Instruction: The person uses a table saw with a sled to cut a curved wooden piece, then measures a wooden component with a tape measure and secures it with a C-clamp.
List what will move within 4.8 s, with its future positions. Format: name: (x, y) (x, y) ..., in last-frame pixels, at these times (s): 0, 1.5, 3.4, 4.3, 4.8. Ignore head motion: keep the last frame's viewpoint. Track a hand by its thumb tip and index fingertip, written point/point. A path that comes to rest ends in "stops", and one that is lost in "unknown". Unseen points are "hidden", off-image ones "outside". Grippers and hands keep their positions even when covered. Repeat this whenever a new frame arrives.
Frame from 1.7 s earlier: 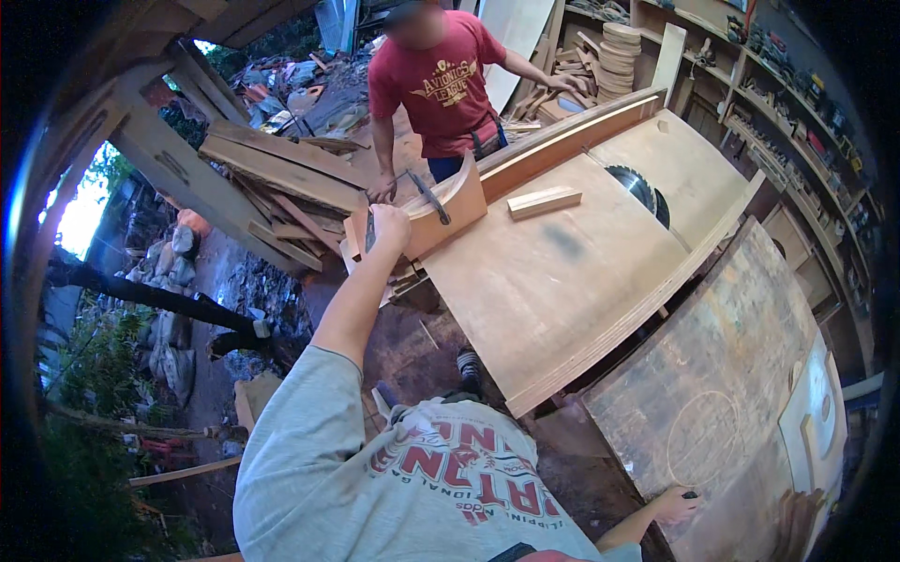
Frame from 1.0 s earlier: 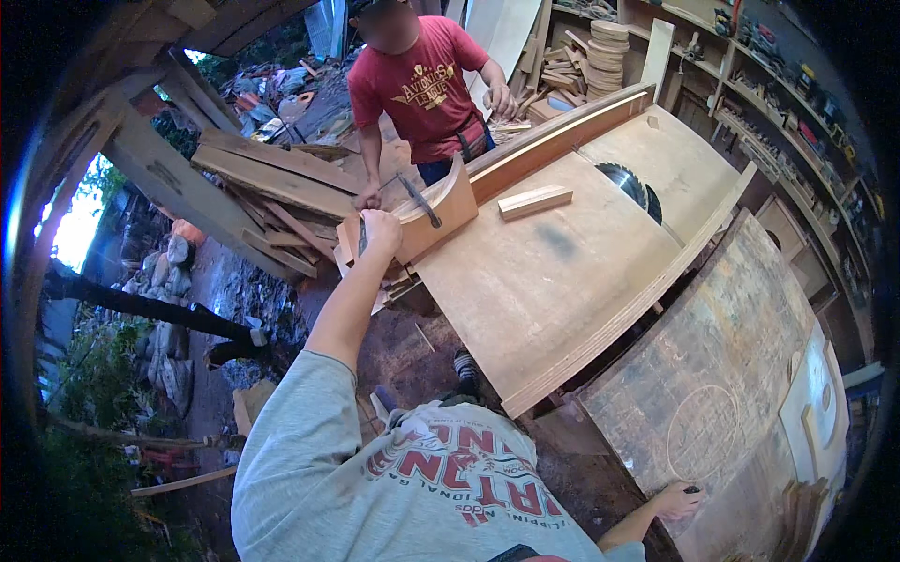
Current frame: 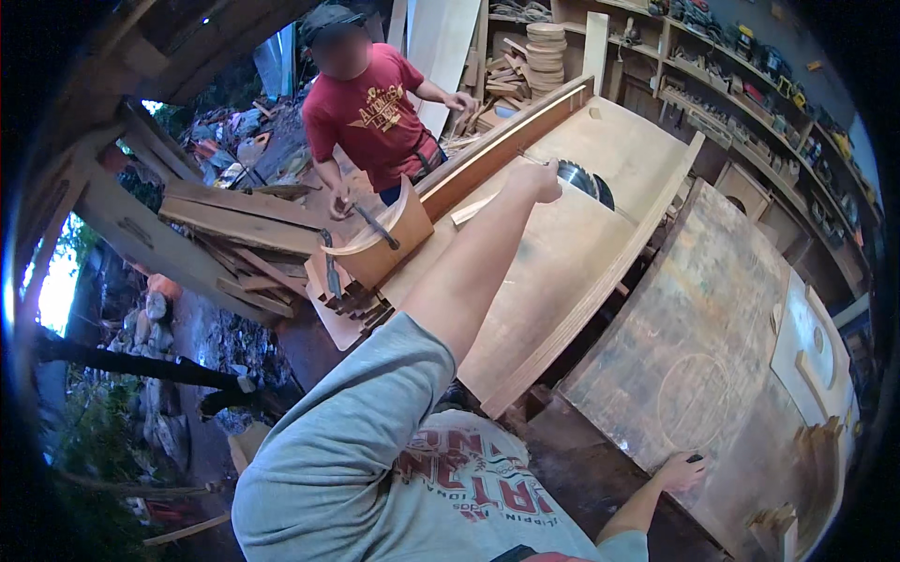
left hand: (557, 187)/(553, 166) (367, 251)/(354, 246) (366, 249)/(347, 242) (366, 250)/(349, 238) (366, 250)/(351, 250)

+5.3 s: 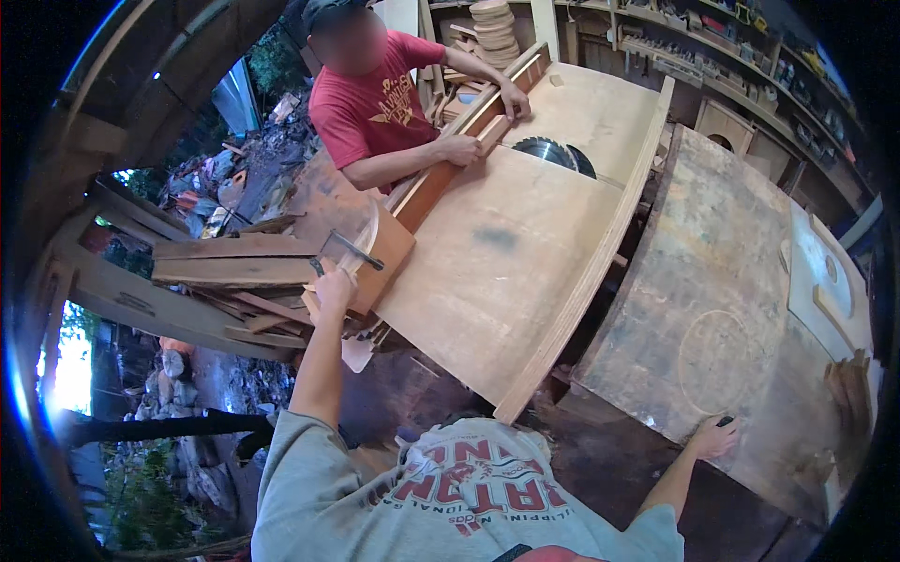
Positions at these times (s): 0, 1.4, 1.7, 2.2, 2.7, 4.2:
black tape measure: (724, 421) (532, 152) (527, 141) (517, 144) (524, 155) (522, 186)
short wooden block with angled end: (492, 133) (500, 135) (498, 136) (481, 133) (486, 138) (498, 160)
left hand: (355, 277)/(333, 266) (506, 220)/(500, 201) stops
right hand: (726, 415)/(739, 418) (509, 129)/(525, 132) (509, 127)/(522, 128) (505, 145)/(526, 112) (512, 155)/(529, 131) (520, 163)/(537, 164)

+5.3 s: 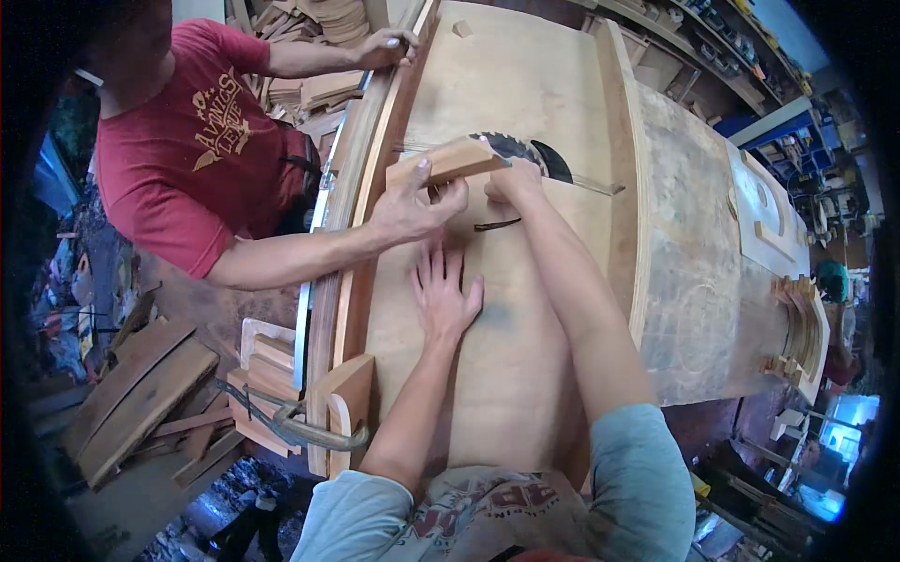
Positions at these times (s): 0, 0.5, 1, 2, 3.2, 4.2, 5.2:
black tape measure: hidden hidden hidden (586, 538) (438, 381) (268, 251) (268, 251)
left hand: (477, 279)/(457, 249) (479, 277)/(459, 248) (486, 274)/(465, 246) (517, 365)/(525, 357) (398, 330)/(421, 315) (460, 280)/(439, 252) (446, 268)/(416, 242)
right hand: (498, 191)/(488, 142) (497, 192)/(494, 144) (500, 186)/(508, 147) (548, 449)/(544, 432) (585, 428)/(613, 394) (625, 248)/(660, 227) (617, 251)/(636, 223)

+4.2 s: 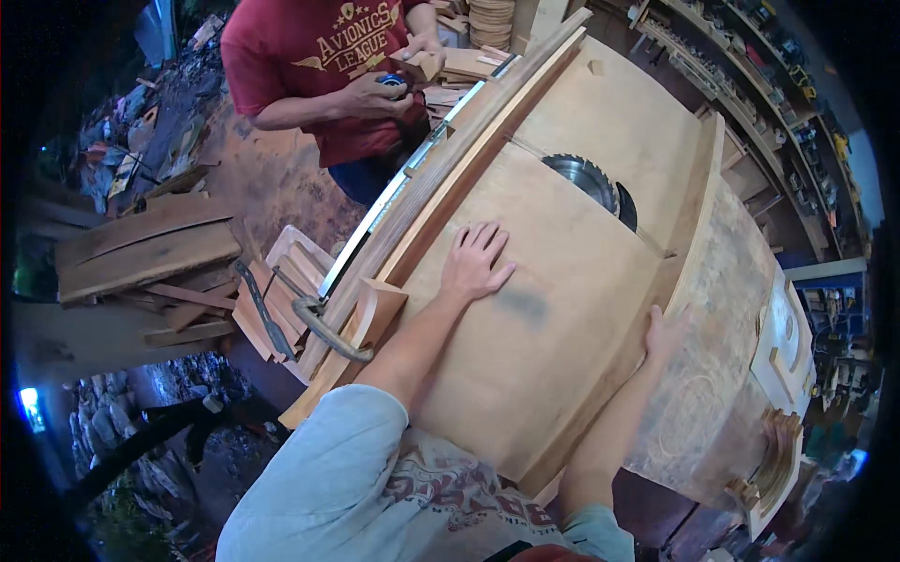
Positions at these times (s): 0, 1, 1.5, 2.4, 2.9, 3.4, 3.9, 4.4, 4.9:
left hand: (512, 266)/(505, 234) (504, 252)/(489, 218) stops
right hand: (655, 308)/(691, 304) (649, 306)/(673, 291) (649, 310)/(679, 301) stops

